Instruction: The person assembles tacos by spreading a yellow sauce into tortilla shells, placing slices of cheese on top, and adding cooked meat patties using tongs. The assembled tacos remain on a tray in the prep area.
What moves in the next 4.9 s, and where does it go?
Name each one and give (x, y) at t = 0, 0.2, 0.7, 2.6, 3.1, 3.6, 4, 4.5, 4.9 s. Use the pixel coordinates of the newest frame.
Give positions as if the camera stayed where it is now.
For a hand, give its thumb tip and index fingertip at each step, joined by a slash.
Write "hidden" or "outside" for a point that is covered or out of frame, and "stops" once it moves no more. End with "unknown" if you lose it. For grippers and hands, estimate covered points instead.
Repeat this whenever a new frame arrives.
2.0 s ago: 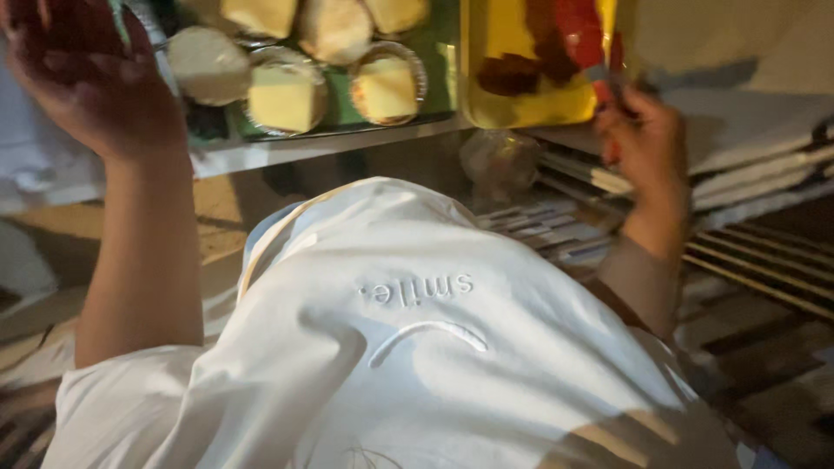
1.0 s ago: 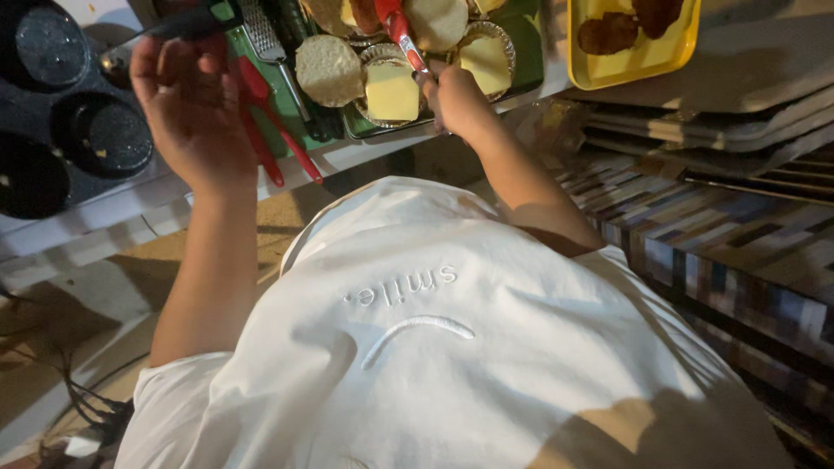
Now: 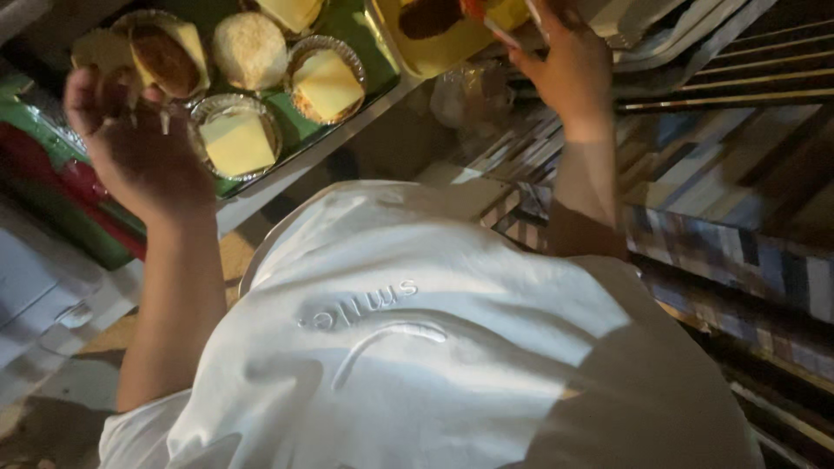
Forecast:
red-tipped metal tongs: (502, 20) (504, 21) outside hidden outside outside (334, 27) (374, 9) (512, 7)
left hand: (103, 120)/(86, 89) (125, 108)/(107, 76) (117, 129)/(100, 98) (296, 22)/outside (143, 114)/(96, 71) (93, 165)/(41, 126) (84, 167)/(30, 128) (126, 148)/(81, 107) (205, 92)/(169, 44)
right hand: (511, 48)/outside (518, 54)/outside (552, 13)/outside unknown

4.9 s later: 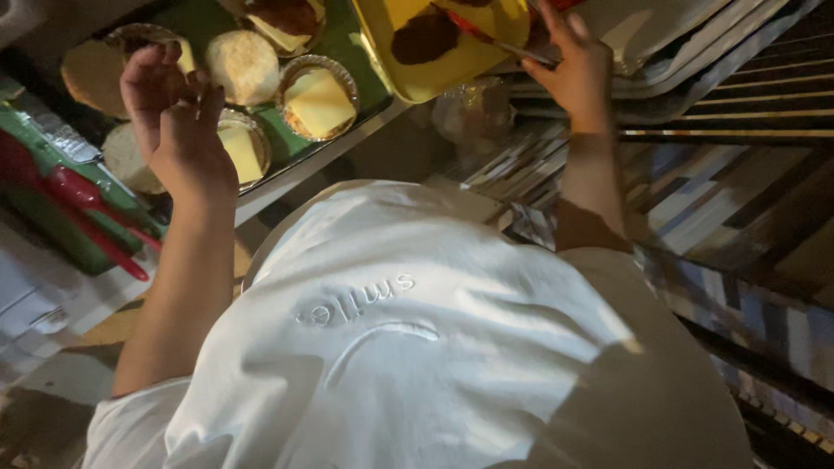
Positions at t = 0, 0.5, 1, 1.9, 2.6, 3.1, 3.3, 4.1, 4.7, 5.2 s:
red-tipped metal tongs: (506, 36) (534, 7) (534, 34) (283, 153) (281, 149) (484, 73) (501, 61) (505, 10) (363, 109) (364, 125)
rough oval meat patty: hidden hidden outside (228, 159) (217, 157) stops
dark meat patty: (425, 38) (425, 38) (425, 38) (425, 38) (425, 38) (425, 38) (425, 38) (449, 1) (331, 93) (319, 105)
left hand: (188, 111)/(153, 64) (203, 116)/(170, 73) (183, 129)/(143, 89) (6, 206)/outside (38, 205)/(5, 195) (101, 153)/(56, 116) (141, 129)/(101, 90) (254, 88)/(239, 48) (135, 162)/(108, 121) (122, 167)/(98, 129)
right hand: (525, 56)/(543, 0) (534, 29)/outside (541, 35)/(532, 36) (324, 187)/(316, 153) (321, 186)/(308, 145) (513, 100)/(518, 48) (526, 88)/(524, 36) (524, 44)/(520, 40) (396, 147)/(389, 106) (393, 163)/(389, 121)

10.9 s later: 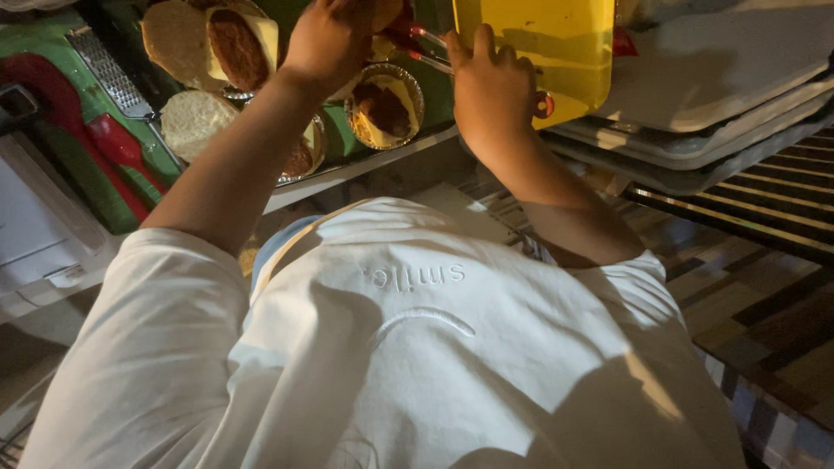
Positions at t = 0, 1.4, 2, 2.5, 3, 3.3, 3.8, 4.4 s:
red-tipped metal tongs: (437, 50) (480, 112) (435, 153) (462, 170) (574, 121) (566, 85) (548, 61) (531, 75)
pale top bun half: (198, 125) (198, 125) (198, 125) (198, 125) (198, 125) (198, 125) (198, 125) (218, 131)
golden top bun half: hidden (335, 76) (352, 82) (364, 87) (392, 98) (399, 100) (407, 106) (385, 110)
right hand: (472, 77)/(456, 30) (510, 149)/(512, 104) (468, 184)/(465, 146) (494, 195)/(491, 154) (588, 164)/(601, 119) (558, 104)/(580, 61) (530, 49)/(544, 39) (435, 110)/(451, 78)

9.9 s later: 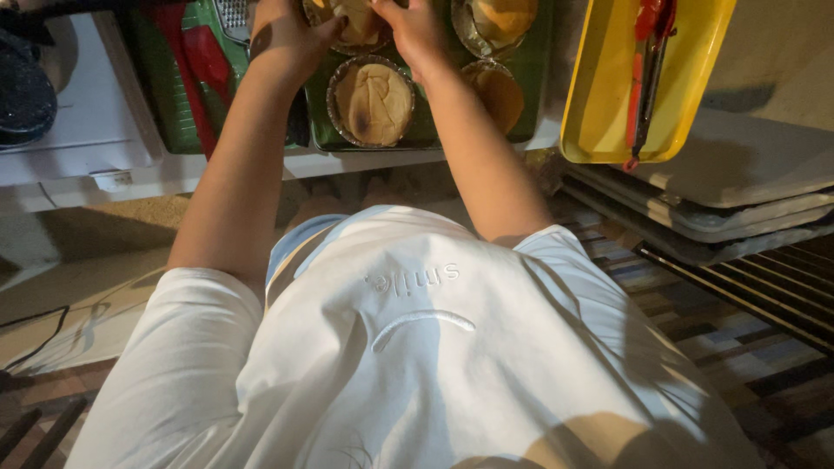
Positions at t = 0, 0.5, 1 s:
toasted top bun half: (357, 18) (355, 15) outside

